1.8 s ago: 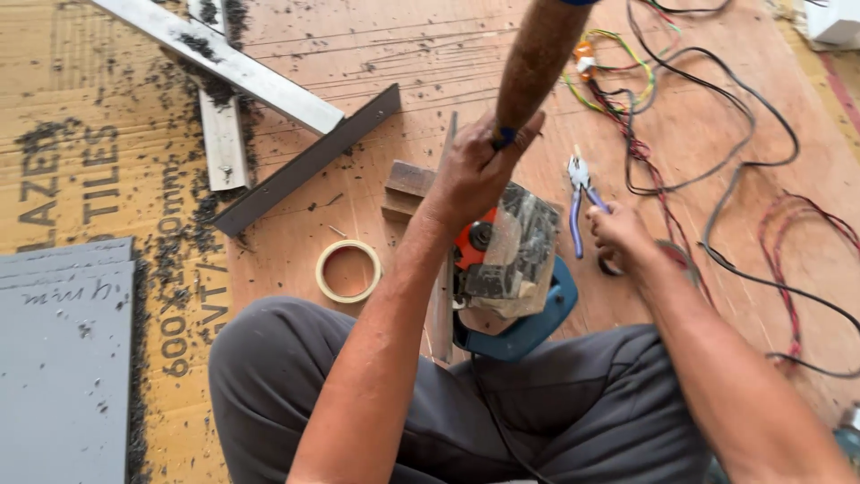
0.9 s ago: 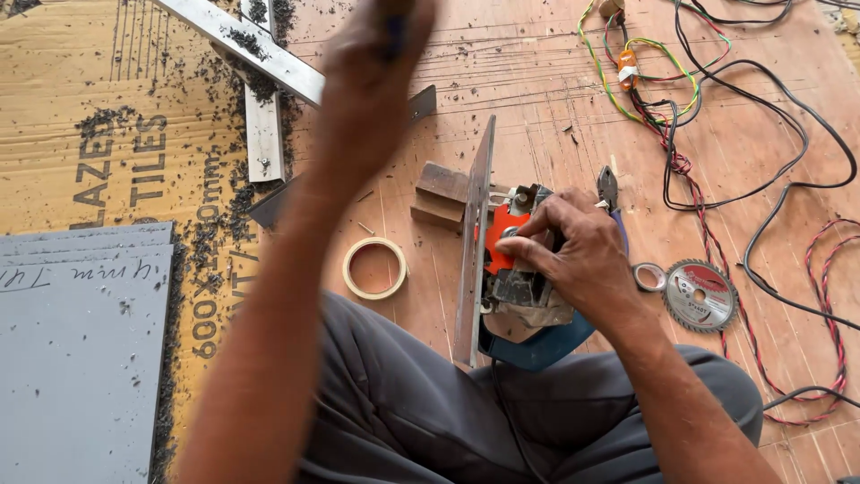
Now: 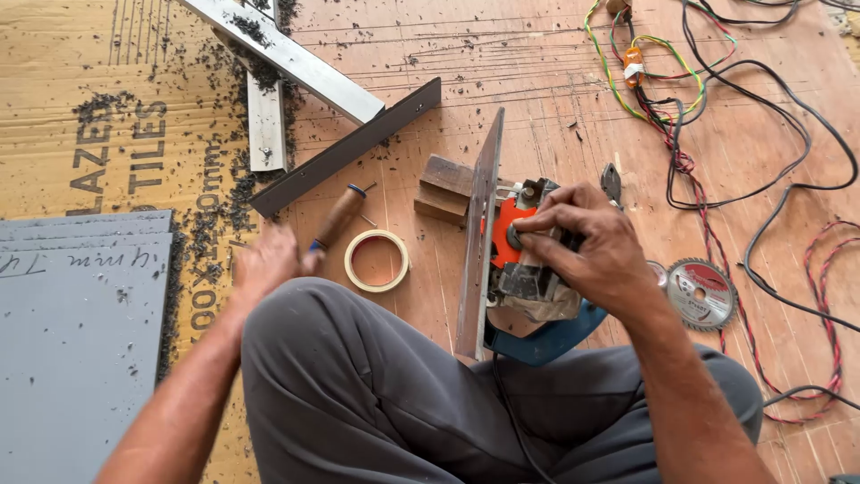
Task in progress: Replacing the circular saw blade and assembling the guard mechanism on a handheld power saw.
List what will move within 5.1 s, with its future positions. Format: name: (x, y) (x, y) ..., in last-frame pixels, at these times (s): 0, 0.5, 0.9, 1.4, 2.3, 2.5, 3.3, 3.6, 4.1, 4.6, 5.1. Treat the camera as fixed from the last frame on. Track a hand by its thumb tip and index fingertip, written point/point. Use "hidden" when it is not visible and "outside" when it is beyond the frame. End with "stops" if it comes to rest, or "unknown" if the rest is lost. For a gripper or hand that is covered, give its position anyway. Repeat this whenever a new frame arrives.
black round flange washer: (517, 234) (522, 231) (522, 231) (514, 230) (521, 232) (522, 230) (524, 234) (522, 234) (620, 208) (608, 213) (627, 228)
small blade bolt: (517, 233) (525, 232) (521, 229) (516, 230) (523, 233) (524, 231) (526, 235) (526, 235) (609, 202) (594, 205) hidden
left hand: (321, 257)/(283, 246) (523, 167)/(516, 170) (519, 202)/(523, 196) (516, 201)/(523, 200) (524, 204)/(526, 201) (526, 204)/(527, 201) (525, 206)/(528, 202) (525, 205)/(528, 201) (511, 245)/(528, 206) (499, 216)/(504, 183) (641, 237)/(661, 152)
right hand: (527, 247)/(524, 223) (515, 255)/(531, 211) (517, 251)/(523, 212) (512, 239)/(532, 225) (519, 252)/(527, 218) (507, 254)/(541, 213) (527, 247)/(531, 219) (526, 240)/(540, 220) (626, 202)/(625, 203) (595, 212)/(605, 207) (713, 191)/(671, 195)

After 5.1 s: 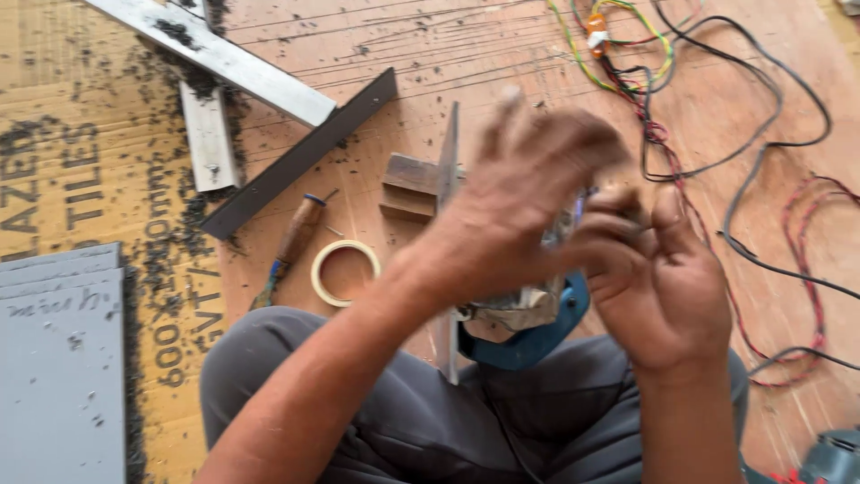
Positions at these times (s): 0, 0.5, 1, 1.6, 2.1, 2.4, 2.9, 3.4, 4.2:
blue handheld circular saw: (513, 309) (508, 278) (513, 276) (493, 276) stops
left hand: (609, 250)/(621, 159) (447, 122)/(434, 125) (433, 219)/(430, 217) (440, 214)/(424, 213) (437, 207)/(424, 202) (437, 201)/(428, 200) (445, 202)/(433, 200) (447, 211)/(426, 173) (451, 212)/(437, 168)
right hand: (683, 187)/(639, 196) (601, 223)/(610, 217) (548, 178)/(541, 170) (465, 186)/(461, 181) (522, 225)/(501, 210) (521, 224)/(505, 210) (515, 241)/(499, 236) (513, 250)/(501, 239) (519, 235)/(501, 209)

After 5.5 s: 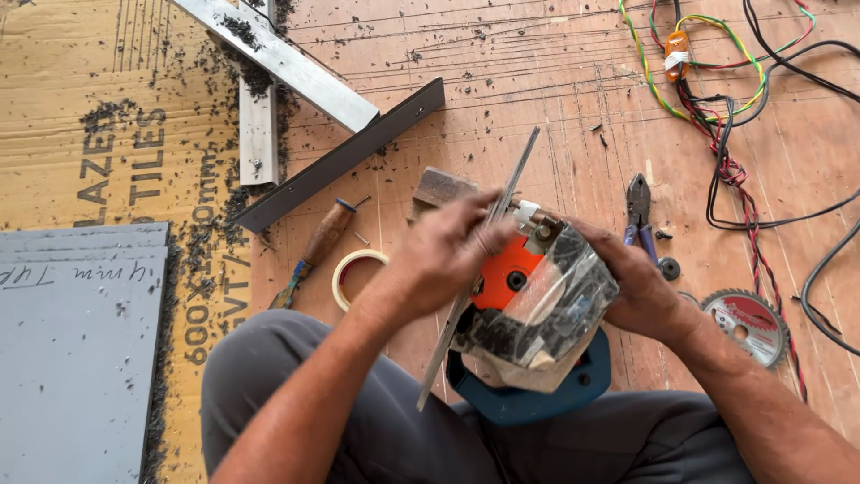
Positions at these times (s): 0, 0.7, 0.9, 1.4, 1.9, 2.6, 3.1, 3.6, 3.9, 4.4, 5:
blue handheld circular saw: (533, 320) (540, 323) (540, 323) (540, 323) (450, 290) (429, 259) (440, 264) (486, 299) (494, 310) (506, 305) (517, 320)
wooden-handled flat file: (313, 254) (320, 270) (375, 137) (818, 266) (697, 361) (563, 444) (618, 415) (727, 366) (780, 334) (659, 241) (638, 251)
left hand: (501, 232)/(485, 191) (367, 224)/(348, 207) (370, 151)/(345, 147) (685, 365)/(761, 345) (490, 155)/(468, 147) (484, 143)/(458, 126) (497, 148)/(470, 133) (550, 164)/(529, 157) (545, 173)/(527, 163) (537, 178)/(532, 166) (591, 161)/(593, 163)
right hand: (567, 293)/(564, 222) (610, 264)/(605, 217) (673, 244)/(668, 209) (788, 245)/(714, 207) (652, 339)/(620, 279) (532, 453)/(516, 359) (570, 392)/(548, 311) (638, 354)/(610, 296) (699, 327)/(651, 285) (635, 235)/(637, 198) (594, 241)/(585, 221)

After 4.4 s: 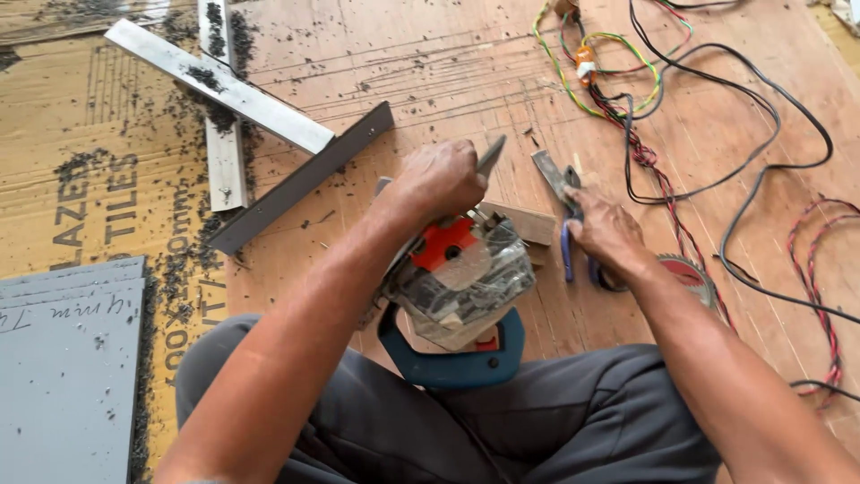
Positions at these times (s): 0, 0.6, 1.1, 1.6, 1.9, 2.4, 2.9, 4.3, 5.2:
blue handheld circular saw: (460, 289) (469, 299) (468, 293) (465, 295) (465, 290) (462, 292) (459, 297) (435, 306) (439, 307)
orange six-tooth cutter blade: (447, 249) (447, 249) (447, 249) (447, 249) (447, 249) (447, 249) (447, 249) (425, 266) (535, 79)
wooden-handled flat file: (585, 222) (534, 222) stops
left hand: (471, 177)/(467, 170) (511, 157)/(515, 160) (454, 137)/(450, 146) (375, 144)/(368, 157) (365, 150)/(355, 158) (374, 144)/(360, 144) (413, 224)/(424, 214) (396, 141)/(387, 123) (379, 125)/(374, 116)
right hand: (569, 222)/(567, 191) (525, 224)/(517, 210) (461, 213)/(459, 205) (458, 215)/(452, 209) (457, 215)/(449, 210) (452, 214)/(448, 204) (446, 223)/(439, 210) (420, 242)/(420, 239) (575, 47)/(583, 39)

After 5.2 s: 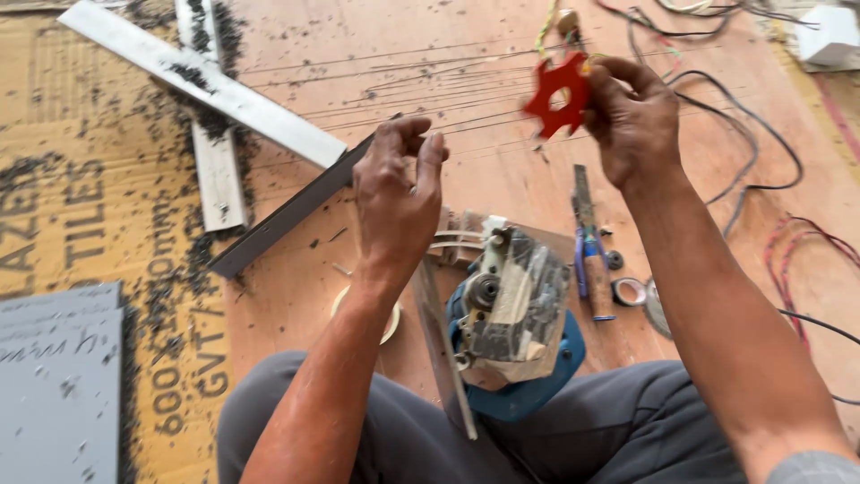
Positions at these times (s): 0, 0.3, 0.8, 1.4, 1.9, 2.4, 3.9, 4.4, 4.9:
orange six-tooth cutter blade: (559, 97) (630, 168) (602, 184) stops
silver toothed saw blade: (658, 309) (658, 309) (658, 309) (692, 280) (519, 147) (498, 157) (473, 183) (481, 248) (472, 253)
left hand: (436, 136)/(426, 125) (437, 140)/(425, 129) (450, 142)/(439, 145) (441, 142)/(429, 132) (443, 124)/(453, 159) (447, 137)/(449, 142) (414, 123)/(405, 121) (410, 128)/(396, 121) (408, 128)/(402, 130)
right hand: (598, 70)/(603, 64) (654, 166)/(661, 170) (678, 244)/(679, 228) (689, 267)/(694, 264) (548, 173)/(566, 173) (558, 180)/(571, 144) (507, 163)/(496, 141) (492, 207)/(469, 192) (470, 215)/(450, 206)

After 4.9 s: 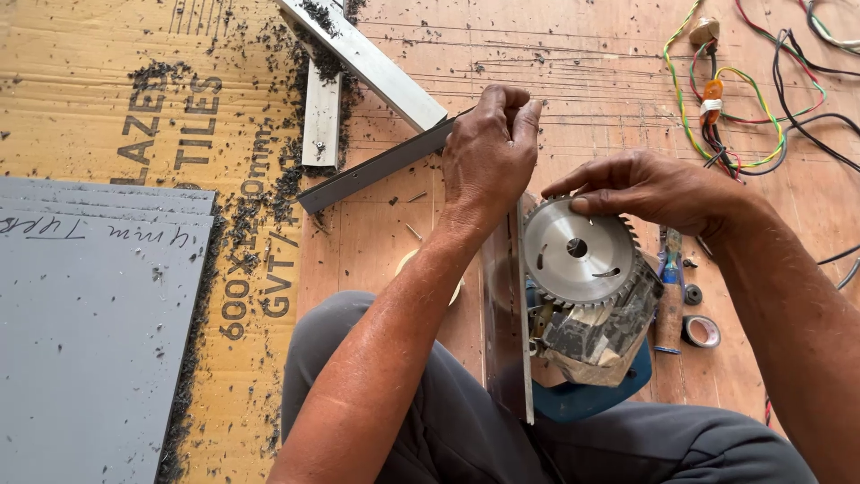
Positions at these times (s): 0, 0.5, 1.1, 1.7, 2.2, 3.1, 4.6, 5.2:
blue handheld circular saw: (586, 333) (588, 335) (587, 335) (588, 334) (589, 326) (588, 321) (600, 315) (606, 313)
silver toothed saw blade: (576, 247) (575, 252) (575, 252) (573, 254) (567, 236) (569, 180) (604, 130) (470, 235)
left hand: (535, 104)/(525, 105) (536, 106)/(525, 107) (536, 106)/(528, 108) (535, 107)/(528, 108) (529, 119)/(526, 105) (525, 118)/(522, 105) (565, 96)/(557, 95) (454, 208)/(452, 192)
right hand: (573, 210)/(550, 196) (567, 211)/(539, 201) (558, 218)/(531, 208) (548, 221)/(537, 211) (534, 200)/(520, 181) (609, 156)/(600, 150) (659, 123)/(663, 78) (609, 166)/(610, 146)

